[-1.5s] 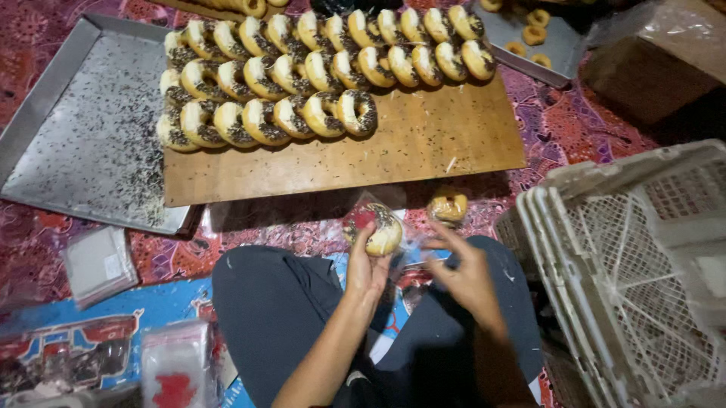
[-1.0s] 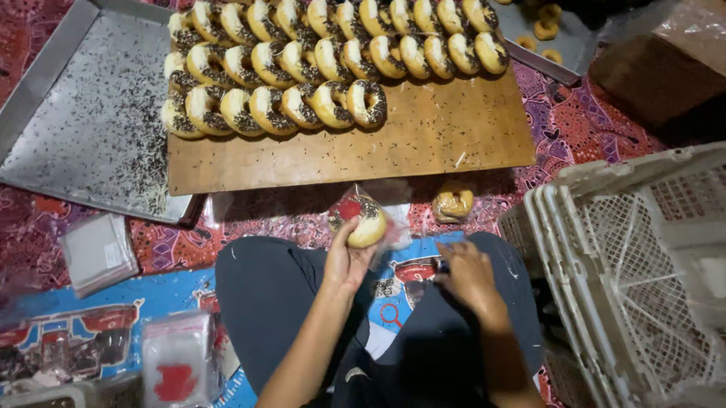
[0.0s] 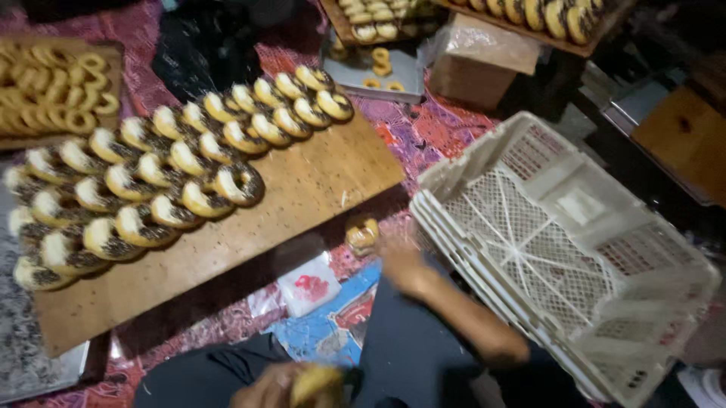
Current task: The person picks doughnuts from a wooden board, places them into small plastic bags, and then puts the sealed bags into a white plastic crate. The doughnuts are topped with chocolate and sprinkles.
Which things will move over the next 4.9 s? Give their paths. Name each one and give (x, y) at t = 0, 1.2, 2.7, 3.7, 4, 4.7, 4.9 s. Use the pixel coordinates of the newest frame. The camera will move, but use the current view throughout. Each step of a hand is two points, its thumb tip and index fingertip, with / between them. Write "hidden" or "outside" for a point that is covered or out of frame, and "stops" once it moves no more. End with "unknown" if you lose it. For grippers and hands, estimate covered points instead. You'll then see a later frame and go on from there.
bagged sprinkle doughnut: (316, 385) (287, 304) (481, 207) hidden hidden hidden hidden
stack of bagged doughnuts: (363, 236) (363, 236) (484, 190) (464, 201) stops
stack of clear bags with red logo: hidden hidden hidden (293, 273) (290, 271) outside outside
left hand: (312, 350)/(317, 345) (269, 332)/(269, 326) (352, 284)/(339, 246) (270, 293)/(260, 281) (281, 296)/(269, 277) outside outside
right hand: (362, 288)/(347, 265) (295, 299)/(297, 281) (484, 209)/(525, 149) (328, 240)/(339, 236) (298, 254)/(311, 249) (281, 281)/(274, 297) (272, 285)/(265, 298)

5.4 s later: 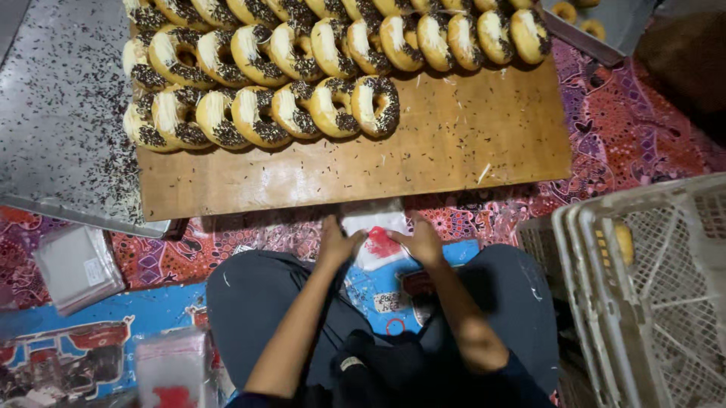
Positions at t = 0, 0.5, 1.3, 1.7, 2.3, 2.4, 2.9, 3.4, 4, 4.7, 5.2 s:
chocolate sprinkle doughnut: (375, 105) (375, 105) (428, 157) (422, 177) (429, 308) (418, 309) (429, 346) outside (271, 291) (435, 210) (445, 220)
clear bag with red logo: hidden hidden (263, 282) (307, 253) (385, 288) (396, 286) (430, 352) outside (270, 297) (435, 210) (445, 220)
left hand: (365, 230)/(335, 210) (358, 240)/(350, 216) (236, 273)/(264, 257) (269, 248)/(300, 229) (367, 279)/(363, 252) (391, 280)/(373, 257) (423, 340)/(409, 298) (404, 391)/(417, 370) (261, 330)/(259, 323) (362, 249)/(349, 215) (359, 250)/(328, 211)
right hand: (393, 229)/(402, 215) (361, 234)/(367, 226) (415, 182)/(461, 109) (401, 194)/(473, 162) (420, 339)/(539, 298) (421, 346)/(522, 288) (449, 308)/(443, 298) (476, 339)/(463, 295) (320, 305)/(316, 297) (445, 192)/(458, 183) (367, 237)/(371, 237)

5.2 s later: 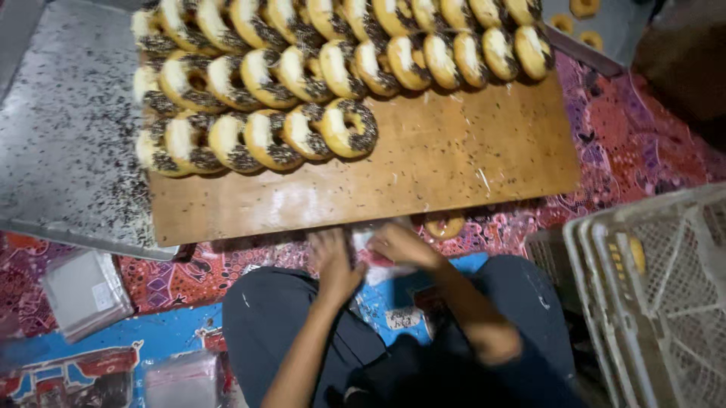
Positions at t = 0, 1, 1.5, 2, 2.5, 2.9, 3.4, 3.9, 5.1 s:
chocolate sprinkle doughnut: (348, 128) (418, 188) (391, 309) (424, 347) outside (375, 401) (272, 352) hidden hidden
clear bag with red logo: hidden (307, 255) (361, 278) (419, 336) outside (375, 406) (272, 357) hidden hidden
left hand: (365, 264)/(335, 226) (282, 265)/(304, 249) (365, 286)/(367, 272) (391, 313)/(380, 299) outside (339, 373)/(352, 354) (260, 377)/(264, 373) (374, 265)/(354, 236) (214, 276)/(233, 259)
right hand: (372, 251)/(376, 251) (393, 213)/(476, 173) (387, 354)/(462, 287) (446, 317)/(438, 311) (496, 373)/(483, 329) (385, 343)/(366, 348) (300, 342)/(308, 332) (413, 216)/(413, 195) (376, 212)/(435, 152)

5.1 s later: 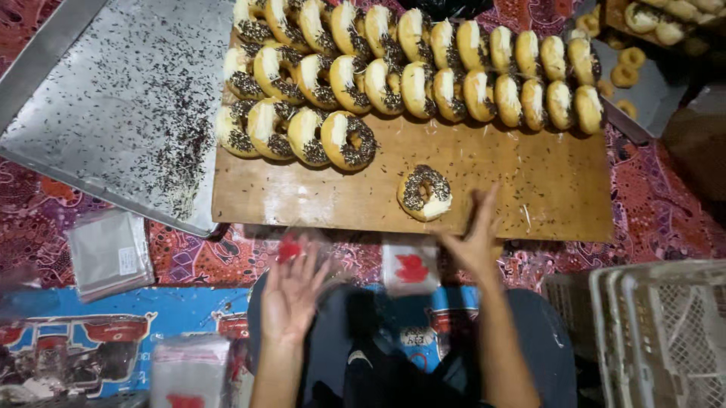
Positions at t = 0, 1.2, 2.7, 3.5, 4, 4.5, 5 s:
chocolate sprinkle doughnut: hidden (499, 271) (499, 271) (562, 364) (691, 314) (694, 326) (694, 326)
chocolate sprinkle doughnut: (424, 193) (499, 403) (297, 354) (582, 397) (709, 316) (712, 327) (712, 327)
clear bag with red logo: hidden (499, 271) (499, 271) (570, 365) (695, 315) outside hidden
clear bag with red logo: (297, 252) (490, 380) (296, 357) (596, 399) (717, 318) outside hidden
left hand: (270, 259)/(290, 246) (451, 331)/(456, 310) (274, 368)/(266, 362) (504, 355)/(504, 320) (438, 349)/(440, 323) (403, 294)/(398, 275) (398, 272)/(388, 242)
right hand: (431, 228)/(499, 183) (501, 344)/(493, 332) (327, 341)/(330, 335) (572, 390)/(592, 329) (681, 317)/outside (617, 371)/(601, 366) (406, 260)/(404, 252)

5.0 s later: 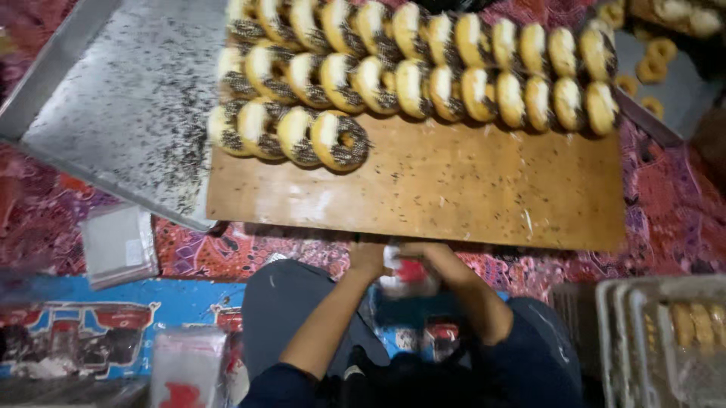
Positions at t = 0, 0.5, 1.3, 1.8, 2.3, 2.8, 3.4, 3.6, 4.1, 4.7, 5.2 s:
chocolate sprinkle doughnut: (340, 141) (351, 144) (387, 286) (405, 299) outside (368, 368) (291, 331) (316, 324) (478, 253) stops
clear bag with red logo: hidden (274, 263) (320, 256) (408, 299) (449, 392) (368, 362) (291, 334) (316, 325) (475, 254) stops
clear bag with red logo: hidden hidden hidden hidden hidden hidden hidden hidden hidden (279, 263) (258, 257)
left hand: (392, 269)/(382, 238) (252, 248)/(275, 234) (288, 244)/(310, 226) (391, 281)/(400, 268) (435, 366)/(446, 353) outside (274, 366)/(268, 361) (300, 353)/(297, 341) (395, 277)/(384, 231) (271, 259)/(282, 243) (238, 258)/(265, 236)
right hand: (397, 258)/(396, 249) (340, 184)/(390, 138) (387, 307)/(468, 234) (434, 332)/(455, 309) (487, 367)/(483, 354) outside/(470, 359) (331, 340)/(331, 335) (350, 322)/(351, 313) (432, 242)/(441, 237) (336, 256)/(340, 209) (372, 213)/(430, 152)

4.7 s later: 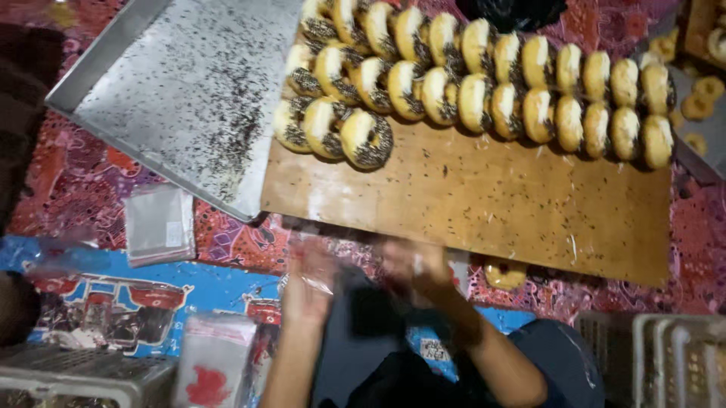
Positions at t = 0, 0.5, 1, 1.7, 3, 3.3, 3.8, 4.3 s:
chocolate sprinkle doughnut: (366, 138) (366, 138) (419, 290) outside (513, 282) (523, 279) stops
clear bag with red logo: (314, 263) (297, 254) (379, 270) outside (514, 282) (523, 279) stops
clear bag with red logo: hidden hidden hidden hidden hidden hidden (341, 271) (283, 247)
left hand: (306, 257)/(316, 243) (276, 252)/(303, 235) (390, 265)/(407, 250) outside (428, 320)/(416, 280) (427, 289)/(415, 248) (328, 263)/(350, 259) (257, 247)/(279, 228)
right hand: (380, 264)/(387, 218) (413, 227)/(481, 175) (410, 318)/(514, 263) outside (503, 280)/(510, 274) (491, 262)/(497, 254) (383, 296)/(374, 263) (396, 219)/(455, 160)

